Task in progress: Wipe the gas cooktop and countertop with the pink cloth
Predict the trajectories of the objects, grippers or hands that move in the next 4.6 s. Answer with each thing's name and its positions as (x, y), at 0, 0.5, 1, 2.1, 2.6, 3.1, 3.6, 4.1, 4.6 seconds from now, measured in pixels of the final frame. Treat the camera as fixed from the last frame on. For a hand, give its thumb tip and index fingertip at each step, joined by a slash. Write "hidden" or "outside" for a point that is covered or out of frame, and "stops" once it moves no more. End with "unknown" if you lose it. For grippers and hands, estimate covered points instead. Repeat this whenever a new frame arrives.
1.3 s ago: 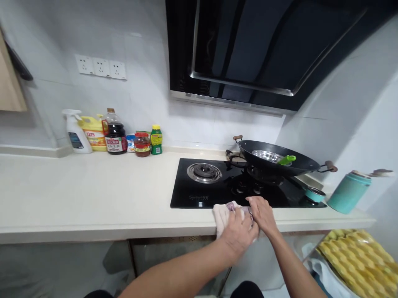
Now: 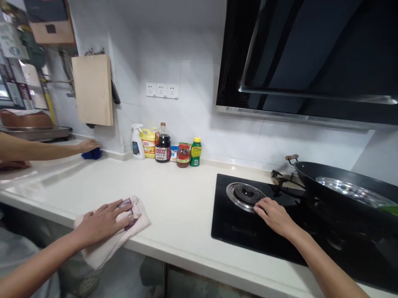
pink cloth: hidden (159, 188) (205, 174) (146, 211) (185, 183) (194, 228) (211, 262) (214, 268) (119, 231)
right hand: (256, 207)/(255, 210) (247, 204)/(246, 202) (249, 206)/(246, 204) (255, 208)/(253, 208) (258, 203)/(256, 203) (262, 203)/(261, 202) (261, 224)/(257, 220) (291, 276)/(286, 265) (292, 279)/(285, 265)

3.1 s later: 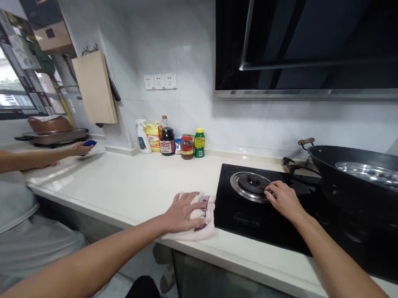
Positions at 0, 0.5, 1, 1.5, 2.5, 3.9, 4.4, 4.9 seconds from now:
pink cloth: (194, 217) (209, 249) (212, 255) (128, 219) (223, 246) (289, 266) outside outside
left hand: (205, 221)/(207, 205) (222, 276)/(229, 247) (216, 268)/(227, 263) (121, 226)/(131, 214) (227, 276)/(239, 237) (200, 217)/(203, 209) (194, 211)/(197, 208) (203, 200)/(205, 198)
right hand: (267, 192)/(265, 191) (261, 214)/(258, 209) (292, 266)/(288, 254) (292, 269)/(287, 254) outside (272, 283)/(275, 257) outside outside

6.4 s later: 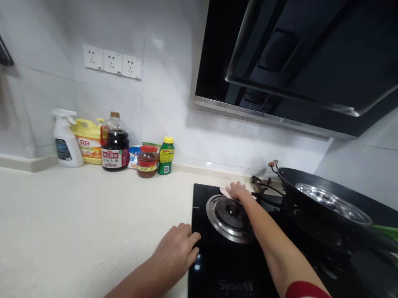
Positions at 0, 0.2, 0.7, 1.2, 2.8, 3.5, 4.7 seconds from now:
pink cloth: (229, 192) (212, 191) (200, 233) (262, 237) (206, 183) (166, 197) (175, 184)
left hand: (194, 246)/(199, 244) (194, 235)/(197, 231) (186, 220)/(188, 216) (195, 232)/(196, 230) (186, 239)/(189, 250) (192, 244)/(194, 251) (204, 263)/(199, 261)
right hand: (228, 192)/(232, 186) (205, 191)/(209, 184) (197, 256)/(192, 229) (254, 232)/(252, 227) (190, 180)/(200, 176) (158, 203)/(157, 193) (167, 185)/(172, 179)

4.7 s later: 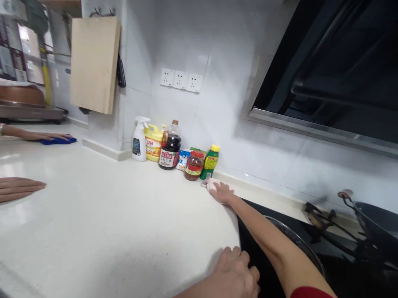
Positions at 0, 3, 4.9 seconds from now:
pink cloth: (216, 189) (233, 231) (180, 193)
left hand: (256, 286)/(249, 281) (231, 218)/(234, 212) (193, 190)/(191, 183)
right hand: (209, 188)/(212, 183) (219, 224)/(217, 212) unknown

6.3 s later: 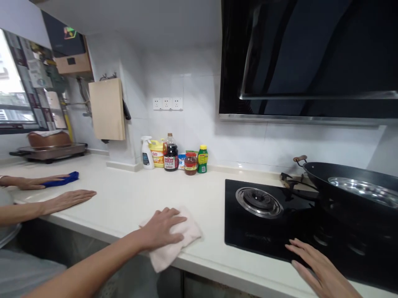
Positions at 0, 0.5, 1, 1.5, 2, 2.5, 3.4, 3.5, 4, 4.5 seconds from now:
pink cloth: (173, 237) (163, 197) (191, 201) (168, 232) (149, 217) (143, 247) (175, 252) (210, 261) (283, 288) (184, 251)
left hand: (181, 238)/(185, 220) (175, 191)/(172, 185) (201, 197)/(198, 190) (179, 227)/(179, 213) (163, 209)/(160, 203) (143, 257)/(151, 231) (176, 269)/(187, 242) (207, 277)/(218, 252) (285, 289)/(298, 278) (182, 260)/(194, 241)

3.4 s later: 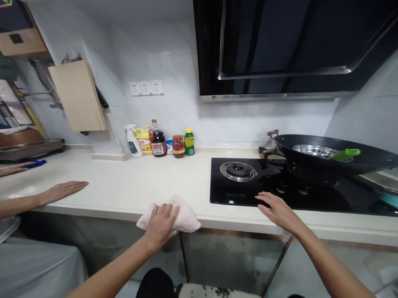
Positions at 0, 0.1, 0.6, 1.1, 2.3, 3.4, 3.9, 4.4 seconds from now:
pink cloth: (170, 217) (199, 218) (250, 223) (177, 214) (265, 225) (375, 227) (354, 199) (300, 195)
left hand: (173, 228)/(179, 208) (197, 229)/(205, 211) (252, 223)/(260, 215) (176, 221)/(185, 207) (259, 226)/(261, 216) unknown
right hand: (259, 206)/(255, 199) (259, 206)/(255, 198) (263, 199)/(255, 197) (265, 201)/(256, 197) (260, 240)/(264, 218) (358, 237)/(350, 215) (352, 198)/(349, 180) (296, 201)/(295, 191)

